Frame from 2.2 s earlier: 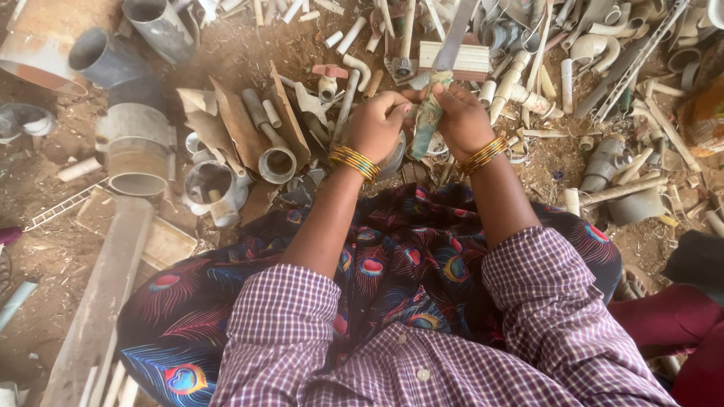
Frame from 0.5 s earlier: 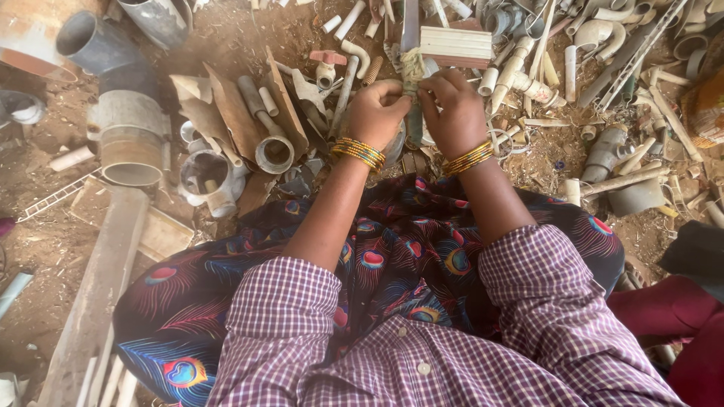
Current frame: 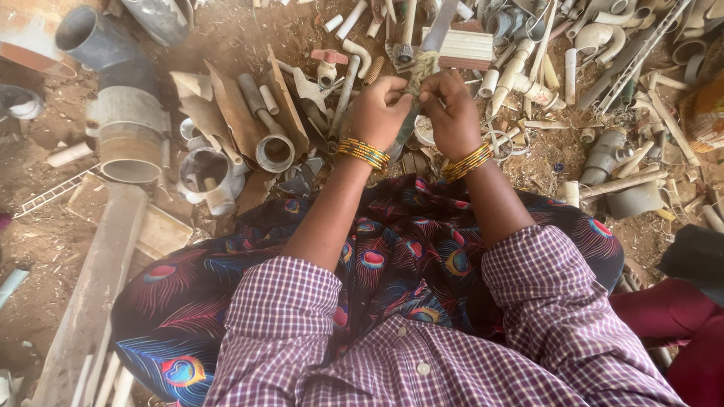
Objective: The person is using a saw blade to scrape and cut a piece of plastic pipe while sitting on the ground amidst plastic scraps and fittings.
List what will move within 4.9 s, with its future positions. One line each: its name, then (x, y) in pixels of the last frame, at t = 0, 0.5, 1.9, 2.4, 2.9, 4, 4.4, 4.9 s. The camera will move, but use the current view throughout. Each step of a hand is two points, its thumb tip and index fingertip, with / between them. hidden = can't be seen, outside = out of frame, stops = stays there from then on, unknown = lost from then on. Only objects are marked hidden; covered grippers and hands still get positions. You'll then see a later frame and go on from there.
knife-like saw blade with cloth-wrapped handle: (427, 57) (417, 60) (398, 51) (394, 49) (388, 51) (441, 69) (465, 69) (447, 70)
left hand: (411, 96)/(404, 84) (410, 99)/(403, 91) (388, 86)/(392, 82) (384, 82)/(390, 79) (388, 80)/(392, 81) (422, 100)/(409, 81) (436, 128)/(435, 138) (440, 125)/(439, 140)
right hand: (423, 95)/(426, 95) (417, 99)/(418, 93) (392, 136)/(400, 83) (395, 138)/(396, 87) (388, 143)/(397, 74) (435, 85)/(433, 89) (469, 67)/(459, 68) (450, 75)/(435, 82)

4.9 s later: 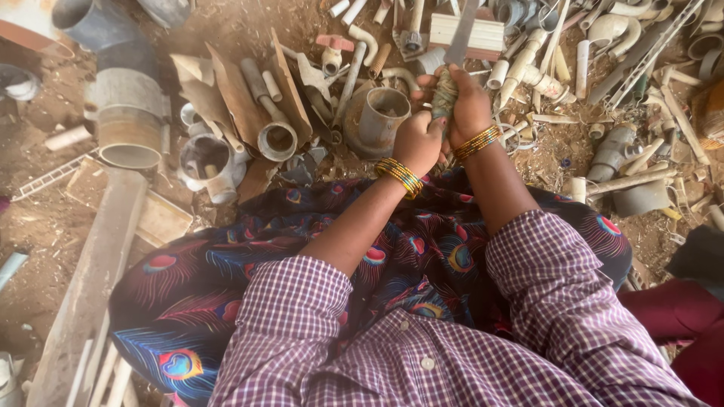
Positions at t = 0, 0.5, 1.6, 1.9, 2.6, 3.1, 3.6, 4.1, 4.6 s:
knife-like saw blade with cloth-wrapped handle: (452, 61) (440, 85) (405, 103) (345, 102) (333, 91) (324, 92) (333, 99) (332, 87) (342, 85)
rust-stained grey plastic pipe piece: (384, 115) (384, 115) (340, 121) (320, 104) (283, 109) (299, 94) (296, 92) (287, 88) (283, 91)
left hand: (444, 118)/(442, 133) (432, 129)/(423, 140) (362, 130)/(361, 123) (339, 110)/(335, 100) (314, 116)/(310, 106) (322, 121)/(324, 87) (325, 118)/(326, 85) (322, 112)/(318, 76) (321, 113)/(318, 74)
right hand: (455, 67)/(440, 74) (437, 95)/(424, 101) (405, 146)/(415, 137) (361, 132)/(370, 129) (341, 125)/(347, 117) (343, 126)/(350, 120) (347, 134)/(352, 125) (341, 126)/(350, 122) (348, 121)/(355, 116)

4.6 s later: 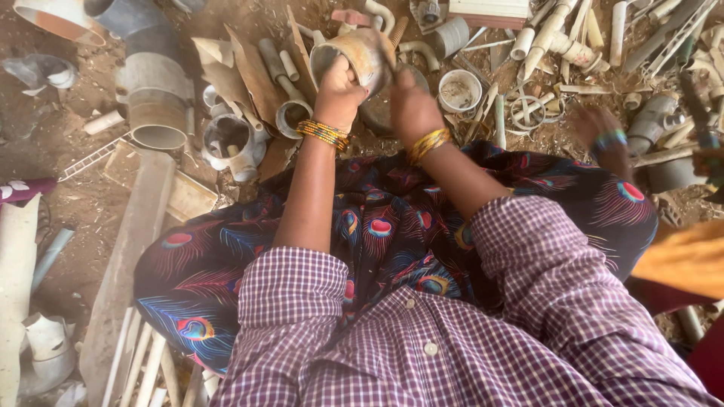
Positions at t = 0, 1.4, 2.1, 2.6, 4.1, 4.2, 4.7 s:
knife-like saw blade with cloth-wrapped handle: (388, 59) (392, 58) (376, 69) (371, 82) (378, 80) (386, 58) (388, 65)
left hand: (367, 88)/(365, 48) (349, 71)/(354, 70) (323, 60)/(339, 60) (328, 63)/(339, 66) (319, 66)/(336, 70) (319, 66)/(338, 73) (332, 63)/(344, 67)

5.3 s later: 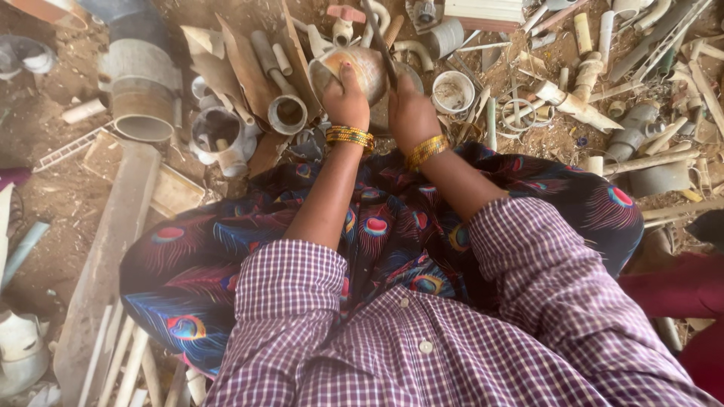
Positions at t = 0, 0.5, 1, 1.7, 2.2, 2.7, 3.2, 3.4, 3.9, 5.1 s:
knife-like saw blade with cloth-wrapped handle: (386, 57) (383, 66) (371, 61) (386, 60) (383, 60) (389, 52) (372, 60) (384, 61) (395, 54) (378, 76)
rust-stained grey plastic pipe piece: (348, 75) (345, 78) (350, 71) (349, 75) (349, 73) (352, 69) (352, 73) (354, 70) (360, 74) (373, 74)
left hand: (346, 64)/(353, 67) (343, 66)/(354, 70) (355, 68)/(362, 71) (371, 71)/(370, 79) (373, 71)/(370, 84) (367, 69)/(370, 76) (357, 66)/(369, 76) (358, 66)/(370, 77) (379, 86)/(384, 80) (383, 96)/(385, 86)
right hand: (386, 97)/(395, 95) (382, 96)/(391, 94) (386, 94)/(394, 88) (392, 87)/(400, 85) (392, 88)/(400, 81) (391, 86)/(399, 88) (382, 97)/(391, 97) (386, 91)/(395, 92) (400, 81)/(404, 84) (392, 95)/(401, 95)

